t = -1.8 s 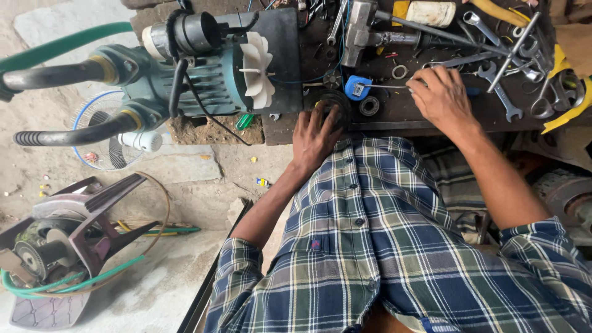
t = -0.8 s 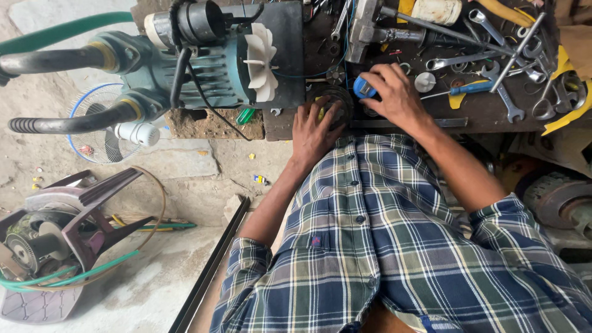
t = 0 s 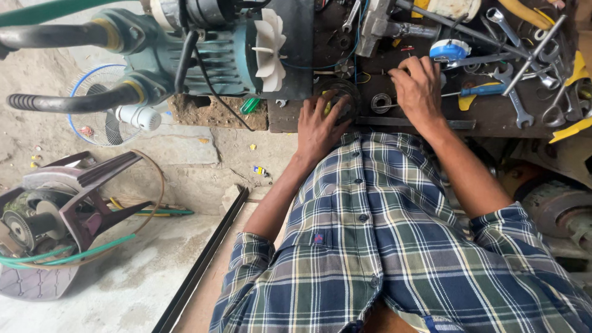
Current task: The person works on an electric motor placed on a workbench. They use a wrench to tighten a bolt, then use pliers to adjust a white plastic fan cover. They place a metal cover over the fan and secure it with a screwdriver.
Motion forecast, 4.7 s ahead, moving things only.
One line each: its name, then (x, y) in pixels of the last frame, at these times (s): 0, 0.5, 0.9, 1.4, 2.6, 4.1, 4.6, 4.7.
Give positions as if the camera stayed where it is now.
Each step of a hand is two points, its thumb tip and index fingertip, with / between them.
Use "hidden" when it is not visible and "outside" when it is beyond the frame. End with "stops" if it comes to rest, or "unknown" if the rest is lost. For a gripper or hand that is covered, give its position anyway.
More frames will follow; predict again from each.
small bolt: (385, 72) (376, 58) (287, 101) (273, 91) (278, 87) stops
left hand: (347, 122)/(346, 96) (349, 119)/(344, 91) (296, 110)/(287, 98) (282, 95)/(283, 85) (287, 100)/(286, 79) stops
right hand: (392, 79)/(392, 75) (383, 51)/(383, 50) (297, 96)/(298, 88) (283, 92)/(280, 85) (291, 83)/(292, 80) (293, 84)/(286, 84) (292, 86)/(293, 81) (292, 86)/(294, 81)

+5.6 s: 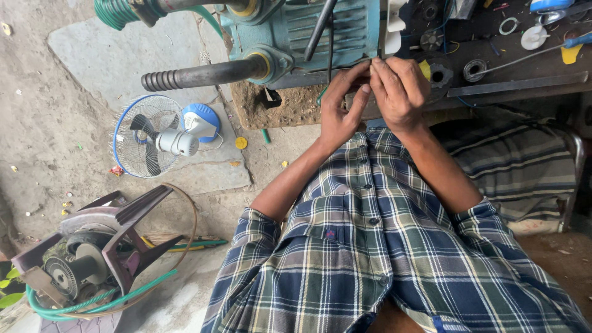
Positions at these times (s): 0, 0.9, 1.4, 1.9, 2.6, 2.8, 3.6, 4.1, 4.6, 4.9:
blue-handled screwdriver: (564, 44) (564, 44) (564, 44) (564, 44) (564, 44) (564, 44) (564, 44) (564, 44) (560, 45) (578, 51)
small bolt: (372, 60) (362, 56) (358, 55) (356, 51) (347, 53) (342, 54) hidden hidden hidden hidden
left hand: (367, 87)/(366, 63) (357, 82)/(356, 57) (358, 79)/(357, 56) (356, 75)/(354, 53) (343, 72)/(332, 51) (341, 73)/(332, 53) (330, 78)/(324, 59) (294, 29)/(285, 9) (267, 17)/(257, 9) (267, 20)/(254, 15)
right hand: (373, 65)/(377, 58) (363, 59)/(368, 55) (361, 63)/(363, 52) (369, 62)/(360, 51) (354, 59)/(358, 54) (344, 58)/(361, 53) (349, 64)/(350, 55) (448, 34)/(456, 27) (516, 62)/(522, 55) (503, 86)/(505, 74)

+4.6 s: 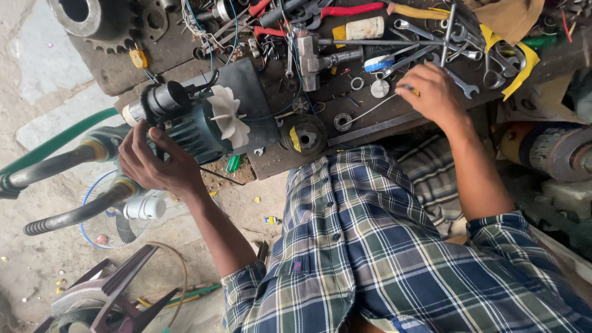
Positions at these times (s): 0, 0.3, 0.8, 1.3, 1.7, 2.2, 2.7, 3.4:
blue tape measure: (378, 63) (378, 63) (378, 63) (373, 76) (406, 37) hidden hidden hidden
teal electric pump motor: (171, 134) (171, 134) (171, 134) (171, 134) (171, 134) (171, 134) (173, 138) (149, 162)
blue-handled screwdriver: (400, 93) (406, 101) (389, 100) stops
white round cap: (379, 89) (379, 89) (379, 89) (379, 89) (379, 89) (388, 74) (403, 59) (400, 53)
left hand: (150, 129)/(142, 123) (152, 129)/(143, 126) (154, 133)/(145, 128) (155, 131)/(147, 128) (159, 132)/(148, 130) (168, 124)/(155, 136) (179, 112)/(160, 145) (148, 138)/(128, 171)
right hand: (401, 91)/(404, 84) (402, 110)/(400, 99) (376, 100)/(382, 79) (380, 97)/(376, 71) (414, 49)/(417, 35) (388, 87)/(387, 73) (404, 82)/(406, 70) (367, 137)/(359, 119)

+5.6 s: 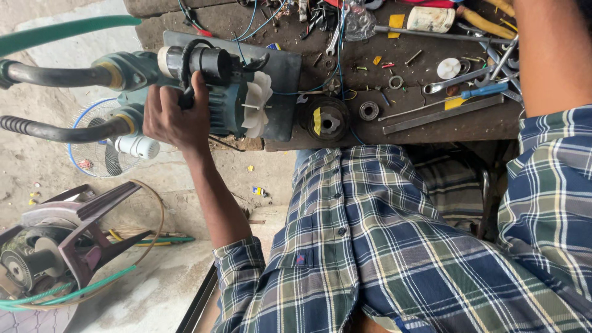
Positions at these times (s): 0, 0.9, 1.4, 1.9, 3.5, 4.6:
teal electric pump motor: (190, 100) (183, 79) (184, 82) (175, 94) stops
left hand: (198, 68)/(179, 104) (187, 47)/(166, 82) (196, 74)/(157, 74) (172, 82)/(146, 87) (167, 91)/(143, 91) (160, 95)/(137, 90)
right hand: (414, 21)/(420, 8) (410, 126)/(413, 105) (435, 86)/(448, 60) unknown

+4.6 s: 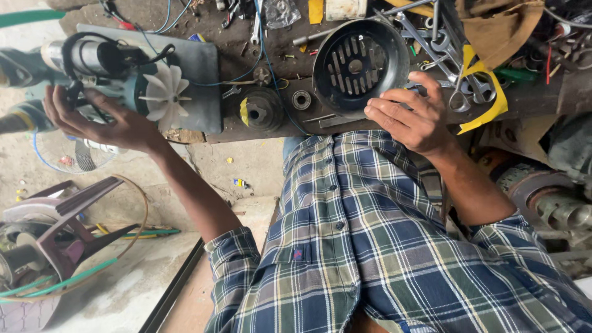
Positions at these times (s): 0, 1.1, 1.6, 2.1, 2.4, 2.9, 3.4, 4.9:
teal electric pump motor: (102, 93) (98, 115) stops
black metal fan cover: (360, 68) (285, 128) (260, 115) (270, 112) (274, 108) (267, 123) (276, 132) (285, 133)
red-handled pliers: hidden hidden hidden hidden hidden (351, 64) (356, 115) (358, 127)
left hand: (83, 91)/(59, 87) (289, 153)/(245, 117) (279, 151)/(215, 95) (297, 140)/(232, 86) (306, 141)/(238, 87) (293, 161)/(239, 95) (295, 170)/(259, 105) (297, 171)/(276, 103)
right hand: (371, 113)/(367, 110) (315, 121)/(310, 103) (297, 137)/(301, 124) outside outside (360, 69)/(354, 75) (379, 136)/(376, 125) (388, 146)/(393, 133)

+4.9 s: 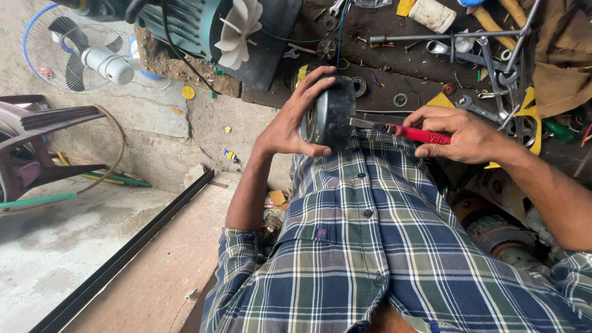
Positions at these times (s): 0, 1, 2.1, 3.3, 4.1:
black metal fan cover: (330, 113) (327, 120) (296, 110) (279, 103) (279, 52)
red-handled pliers: (400, 130) (389, 140) (405, 45) (384, 58) (384, 58)
left hand: (328, 155)/(333, 80) (320, 160)/(330, 90) (277, 143)/(268, 72) (256, 115)/(262, 81) (285, 86)/(249, 64)
right hand: (418, 158)/(425, 148) (397, 159)/(399, 148) (412, 75)/(423, 43) (309, 130)/(311, 91) (295, 67)/(281, 22)

